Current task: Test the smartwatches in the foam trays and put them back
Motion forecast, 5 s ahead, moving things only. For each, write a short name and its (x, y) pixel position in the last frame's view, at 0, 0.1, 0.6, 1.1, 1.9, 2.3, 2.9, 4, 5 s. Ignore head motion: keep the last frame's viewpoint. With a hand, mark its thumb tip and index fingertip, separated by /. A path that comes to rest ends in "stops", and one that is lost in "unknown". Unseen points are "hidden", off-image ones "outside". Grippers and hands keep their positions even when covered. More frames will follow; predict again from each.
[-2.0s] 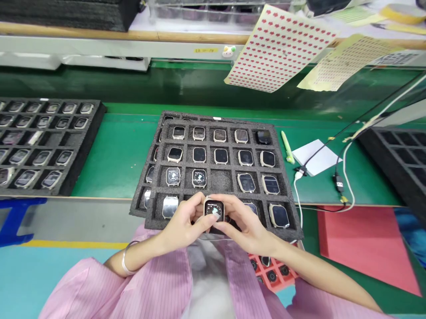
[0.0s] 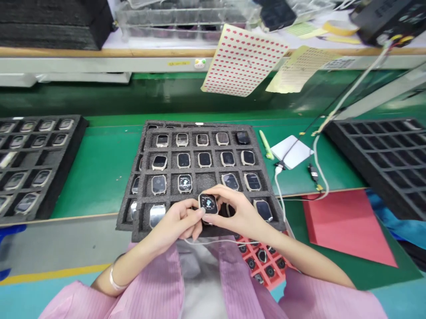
silver smartwatch: (208, 205) (223, 194) (271, 160) stops
silver smartwatch: (230, 182) (230, 182) (230, 182) (229, 183) (215, 207) (214, 211) (215, 211) (218, 213) (232, 181)
black watch charger with white cable: hidden (211, 204) (210, 207) (216, 205) hidden hidden hidden hidden (226, 209)
left hand: (204, 206)/(205, 215) (210, 212)/(211, 210) (216, 207)/(218, 215) (226, 213)/(225, 207) (225, 215)/(222, 204) (224, 214)/(221, 212) (225, 213)/(222, 212) (226, 218)/(225, 211) (233, 213)/(230, 221)
right hand: (203, 217)/(200, 198) (220, 200)/(216, 183) (264, 162)/(263, 155) (232, 190)/(224, 181) (220, 213)/(207, 198) (216, 218)/(209, 199) (216, 222)/(207, 199) (219, 221)/(213, 202) (235, 188)/(230, 174)

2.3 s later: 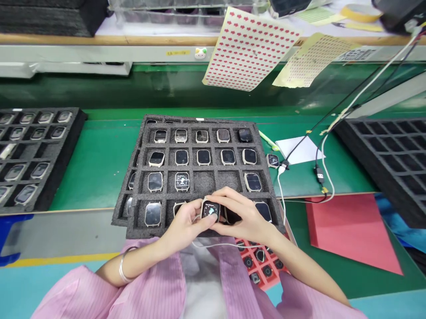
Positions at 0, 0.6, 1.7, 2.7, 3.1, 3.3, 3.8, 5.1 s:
silver smartwatch: (210, 211) (212, 211) (214, 213) (232, 180) (235, 182) stops
silver smartwatch: (253, 182) (253, 182) (253, 182) (255, 183) (255, 183) (254, 183) (230, 211) (232, 220)
black watch charger with white cable: hidden hidden hidden (223, 210) (227, 209) (231, 208) (218, 217) hidden
left hand: (220, 215)/(218, 213) (222, 214)/(219, 212) (223, 219)/(222, 212) (230, 215)/(227, 222) (235, 218)/(235, 218) (241, 221)/(239, 215) (241, 232)/(237, 218) (243, 242)/(241, 221)
right hand: (212, 219)/(205, 199) (211, 222)/(204, 198) (215, 222)/(210, 202) (235, 188)/(229, 173) (259, 188)/(251, 176) (253, 189)/(250, 178) (231, 223)/(222, 204) (233, 234)/(227, 209)

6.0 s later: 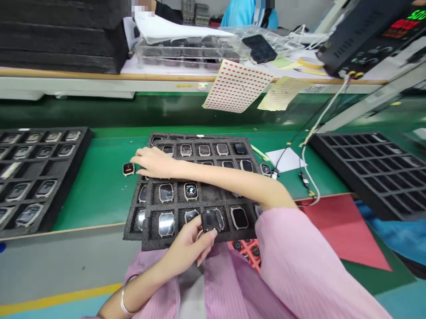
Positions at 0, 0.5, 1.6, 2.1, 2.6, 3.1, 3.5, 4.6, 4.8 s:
silver smartwatch: (258, 211) (266, 220) (245, 228) (248, 230) (256, 232) hidden hidden (265, 208) (265, 208)
silver smartwatch: (240, 218) (240, 218) (240, 218) (240, 218) (240, 218) (240, 221) (239, 218) (220, 227) (218, 226)
black watch charger with white cable: (210, 221) (245, 224) hidden hidden hidden (222, 220) (218, 218) hidden hidden
left hand: (218, 228)/(216, 230) (257, 234)/(252, 233) (251, 234)/(249, 230) (253, 236)/(248, 233) (256, 242)/(253, 234) (228, 238)/(231, 221) (220, 222)/(224, 231) (229, 232)/(225, 232) (227, 229)/(224, 230)
right hand: (141, 169)/(137, 165) (269, 229)/(261, 213) (244, 237)/(241, 218) (247, 240)/(244, 218) (255, 242)/(251, 220) (247, 229)/(241, 215) (239, 224)/(235, 214) (220, 237)/(217, 214) (221, 238)/(218, 213)

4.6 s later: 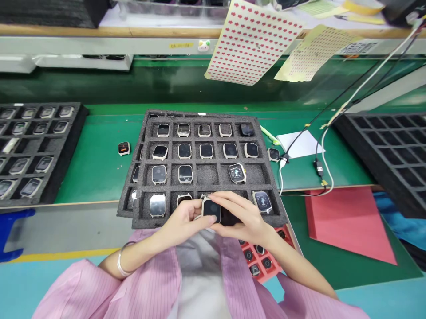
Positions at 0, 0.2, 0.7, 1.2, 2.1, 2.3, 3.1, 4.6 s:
silver smartwatch: (212, 211) (210, 209) (209, 204) (208, 195) (240, 173) stops
silver smartwatch: (213, 202) (213, 202) (213, 202) (213, 202) (213, 202) (213, 202) (189, 183) (190, 188)
black watch charger with white cable: hidden hidden hidden hidden (205, 185) (190, 183) hidden hidden
left hand: (220, 216)/(217, 216) (218, 213)/(217, 214) (217, 207)/(213, 210) (215, 198)/(211, 205) (214, 197)/(217, 186) (199, 193)/(201, 186) (198, 189)/(197, 186) (197, 191)/(199, 191)
right hand: (211, 221)/(209, 197) (212, 221)/(209, 196) (221, 230)/(221, 208) (211, 223)/(204, 212) (235, 185)/(231, 165) (236, 183)/(230, 164) (193, 190)/(184, 176) (189, 199)/(185, 178)

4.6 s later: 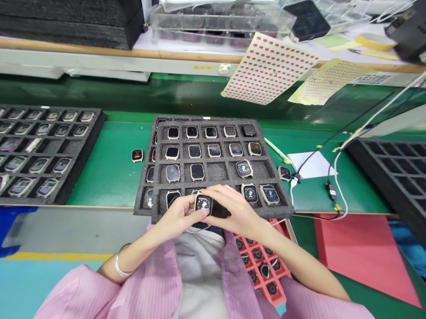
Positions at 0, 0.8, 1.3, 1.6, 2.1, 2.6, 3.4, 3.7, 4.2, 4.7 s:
silver smartwatch: (204, 205) (205, 207) (207, 208) (227, 197) hidden hidden (223, 194) stops
silver smartwatch: (196, 192) (196, 192) (196, 192) (196, 192) (198, 197) (179, 201) (179, 206) (180, 207) (181, 208) (182, 210)
left hand: (211, 209)/(212, 208) (213, 212)/(212, 210) (214, 215)/(214, 210) (190, 214)/(192, 204) (187, 214)/(188, 200) (192, 208)/(190, 206) (189, 211)/(193, 206) (190, 211)/(193, 207) stops
right hand: (202, 216)/(199, 194) (204, 216)/(202, 197) (209, 216)/(204, 197) (228, 202)/(220, 185) (202, 204)/(199, 193) (192, 205)/(179, 193) (188, 213)/(178, 196) stops

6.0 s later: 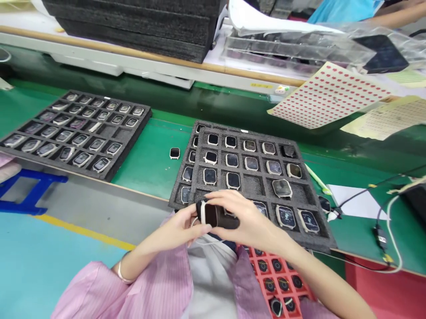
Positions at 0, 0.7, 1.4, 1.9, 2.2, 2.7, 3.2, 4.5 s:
left hand: (212, 226)/(213, 214) (217, 219)/(214, 219) (214, 218)/(212, 219) (212, 212)/(206, 225) (205, 202)/(209, 224) (217, 218)/(210, 223) (214, 226)/(215, 227) (213, 212)/(212, 214)
right hand: (214, 221)/(208, 205) (211, 219)/(204, 205) (208, 222)/(203, 203) (204, 221)/(204, 205) (205, 211)/(201, 201) (210, 223)/(203, 203) (216, 231)/(205, 212) (212, 229)/(208, 195)

